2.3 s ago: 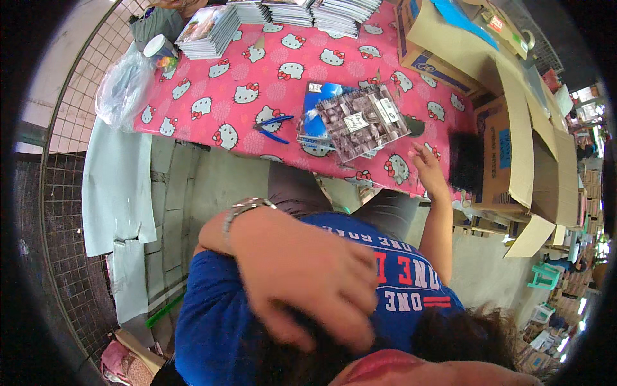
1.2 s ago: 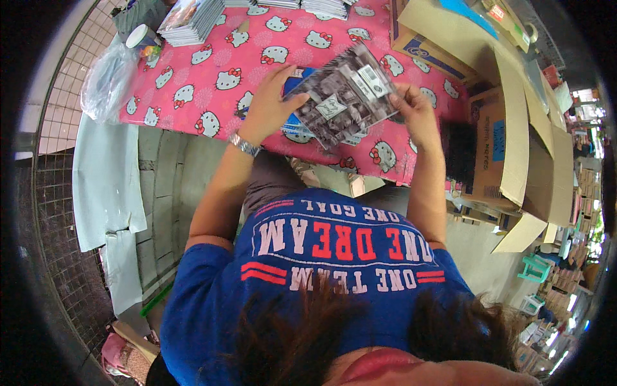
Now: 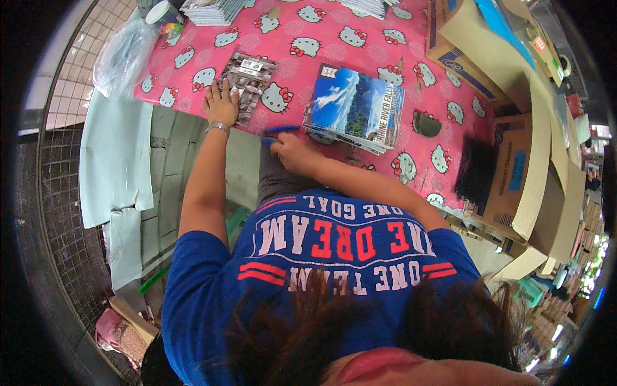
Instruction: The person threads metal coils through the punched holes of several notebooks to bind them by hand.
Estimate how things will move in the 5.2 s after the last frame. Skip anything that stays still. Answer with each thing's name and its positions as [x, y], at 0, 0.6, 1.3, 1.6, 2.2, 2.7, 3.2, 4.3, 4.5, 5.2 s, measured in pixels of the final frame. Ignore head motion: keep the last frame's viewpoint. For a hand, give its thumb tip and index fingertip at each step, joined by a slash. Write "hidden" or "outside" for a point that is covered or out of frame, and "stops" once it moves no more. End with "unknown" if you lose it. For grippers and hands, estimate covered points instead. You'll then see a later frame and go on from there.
notebook with blue waterfall front and gray back: [355, 104] [355, 104] [353, 99] [371, 78] [360, 91] [357, 90] [355, 91] [356, 95] [358, 92] [356, 97]
blue-handled cutting pliers: [277, 135] [437, 156] [406, 163] stops
black metal spiral coil: hidden hidden hidden hidden hidden [465, 167] [433, 132] [427, 134] [429, 132] [419, 135]
right hand: [280, 157]/[271, 152] [426, 169]/[425, 163] [460, 154]/[466, 152] [478, 155]/[478, 150] [454, 131]/[452, 121] [489, 138]/[485, 124] [429, 133]/[428, 117] [416, 133]/[420, 118] [420, 132]/[422, 117] [418, 141]/[416, 131]

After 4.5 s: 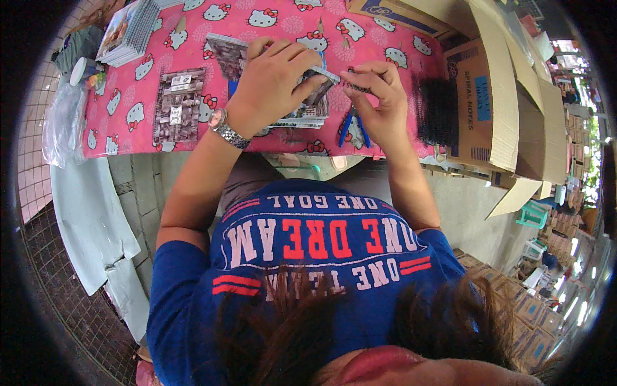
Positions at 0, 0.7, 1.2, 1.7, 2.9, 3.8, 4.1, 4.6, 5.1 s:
notebook with blue waterfall front and gray back: [270, 73] [269, 79] [269, 78] [269, 75] [288, 83] [301, 82] [302, 81] [302, 88] [304, 89]
dark green rubber pad: [367, 79] [367, 79] [367, 79] [367, 79] [341, 96] [366, 100] [346, 82] [319, 73] [327, 66]
black metal spiral coil: [359, 88] [347, 94] [350, 93] [352, 99] [349, 120] [351, 123] [352, 118] [353, 111] [335, 103]
left hand: [322, 79]/[315, 65] [327, 92]/[316, 80] [329, 91]/[317, 76] [329, 97]/[334, 84] [323, 112]/[313, 85] [326, 112]/[313, 82] [305, 87]/[289, 57] [306, 95]/[291, 66] [296, 86]/[278, 58]
right hand: [349, 91]/[343, 74] [350, 102]/[340, 92] [345, 104]/[345, 81] [354, 99]/[352, 81] [376, 116]/[334, 89] [363, 114]/[331, 80] [376, 99]/[328, 71] [338, 89]/[313, 66] [373, 80]/[309, 58]

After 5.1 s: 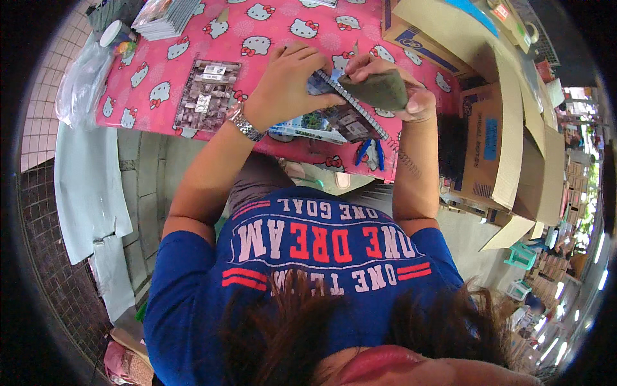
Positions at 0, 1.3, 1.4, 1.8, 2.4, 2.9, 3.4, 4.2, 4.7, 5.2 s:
notebook with blue waterfall front and gray back: [335, 104] [342, 101] [346, 91] [342, 73] [342, 74] [342, 73] [213, 98] [207, 95] stops
notebook with blue waterfall front and gray back: [304, 122] [304, 122] [304, 122] [304, 122] [304, 122] [304, 122] [304, 122] [304, 122] [311, 92] [300, 88]
blue-handled cutting pliers: [370, 152] [370, 152] [370, 152] [369, 146] [314, 106] [326, 123] [360, 147] stops
dark green rubber pad: [379, 91] [368, 56] [372, 67] [383, 102] stops
black metal spiral coil: [374, 124] [354, 89] [355, 73] [347, 55] [346, 57] [344, 65] [270, 71] [184, 93] stops
black metal spiral coil: hidden hidden hidden hidden hidden hidden hidden [437, 133] [400, 129] [375, 121]
left hand: [335, 100]/[325, 71] [311, 77]/[304, 56] [311, 70]/[302, 56] [304, 64]/[294, 55] [292, 76]/[297, 60] [288, 77]/[289, 61] [227, 72]/[226, 53] [264, 99]/[259, 81] [321, 115]/[331, 109] [342, 100]/[340, 86]
right hand: [409, 110]/[359, 79] [364, 69]/[364, 56] [382, 94]/[396, 81] [361, 151]/[377, 138] [313, 122]/[318, 83] [329, 134]/[325, 97] [372, 137]/[380, 122] [443, 120]/[443, 111] [396, 115]/[395, 97] [379, 108]/[362, 91]

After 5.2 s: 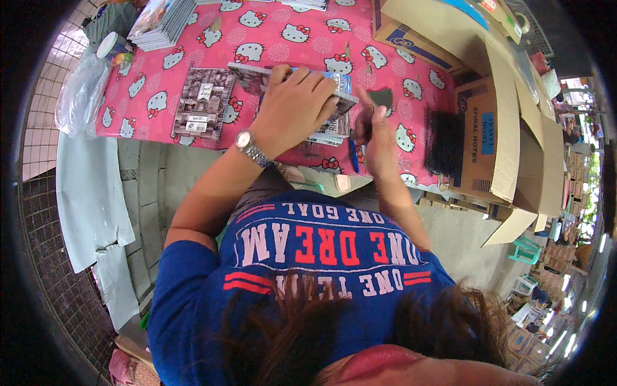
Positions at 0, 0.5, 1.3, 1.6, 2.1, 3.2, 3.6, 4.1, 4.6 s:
notebook with blue waterfall front and gray back: [289, 92] [284, 94] [243, 102] [245, 100] [251, 101] [276, 96] [278, 94] [277, 99] [296, 103]
dark green rubber pad: [381, 98] [381, 98] [381, 98] [381, 98] [381, 98] [381, 98] [374, 90] [364, 76] [380, 117]
black metal spiral coil: [367, 121] [370, 112] [371, 98] [369, 101] [371, 100] [360, 111] [361, 108] [382, 131] [373, 142]
left hand: [334, 102]/[331, 88] [340, 109]/[331, 96] [345, 95]/[332, 86] [346, 96]/[335, 86] [346, 99]/[334, 86] [340, 109]/[347, 93] [338, 109]/[343, 94] [320, 113]/[306, 94] [330, 121]/[318, 98]
right hand: [371, 108]/[354, 92] [367, 114]/[359, 98] [372, 98]/[365, 88] [371, 102]/[366, 89] [372, 102]/[364, 91] [360, 118]/[358, 99] [357, 107]/[353, 90] [367, 97]/[368, 83] [379, 126]/[346, 100]

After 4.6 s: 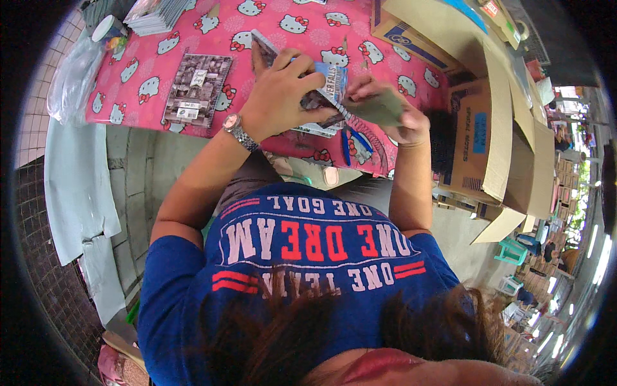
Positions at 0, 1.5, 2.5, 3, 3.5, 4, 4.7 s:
notebook with blue waterfall front and gray back: [299, 85] [304, 91] [321, 102] [316, 103] [323, 89] [327, 58] [324, 57]
blue-handled cutting pliers: [354, 142] [354, 142] [354, 142] [354, 142] [354, 142] [350, 137] [297, 84]
dark green rubber pad: [378, 107] [358, 80] [325, 63] [339, 60] [365, 51] [384, 101] [384, 101]
black metal spiral coil: [368, 133] [358, 120] [352, 111] [336, 101] [331, 72] [332, 39] [327, 42]
left hand: [326, 110]/[315, 87] [307, 92]/[294, 65] [308, 87]/[299, 59] [292, 82]/[284, 58] [288, 68]/[278, 53] [290, 53]/[281, 46] [280, 65]/[282, 54]
right hand: [376, 117]/[343, 90] [355, 83]/[329, 64] [347, 76]/[319, 63] [336, 67]/[301, 56] [359, 68]/[361, 62] [346, 145]/[361, 128] [298, 105]/[300, 76]

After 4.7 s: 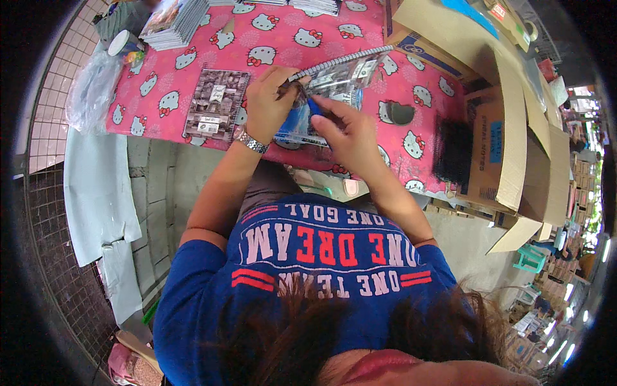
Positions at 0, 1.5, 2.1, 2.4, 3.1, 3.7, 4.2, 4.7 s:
notebook with blue waterfall front and gray back: [337, 74] [217, 103] stops
notebook with blue waterfall front and gray back: [304, 116] [314, 106] [332, 89] [330, 80] [334, 88] stops
blue-handled cutting pliers: [312, 104] [375, 152] stops
black metal spiral coil: [339, 60] [241, 107] stops
black metal spiral coil: hidden hidden [418, 133] [442, 135] [402, 109] stops
left hand: [296, 83]/[297, 73] [324, 139]/[329, 124] [341, 88]/[351, 76] [349, 85]/[356, 74] [378, 104]/[371, 91] [380, 104]/[374, 91] [377, 102]/[370, 91] [382, 109]/[388, 96]
right hand: [314, 123]/[316, 94] [437, 122]/[440, 112] [408, 117]/[406, 106] [457, 127]/[453, 117] [397, 111]/[397, 97] [397, 110]/[399, 104] [391, 111]/[391, 104] [404, 113]/[406, 98]

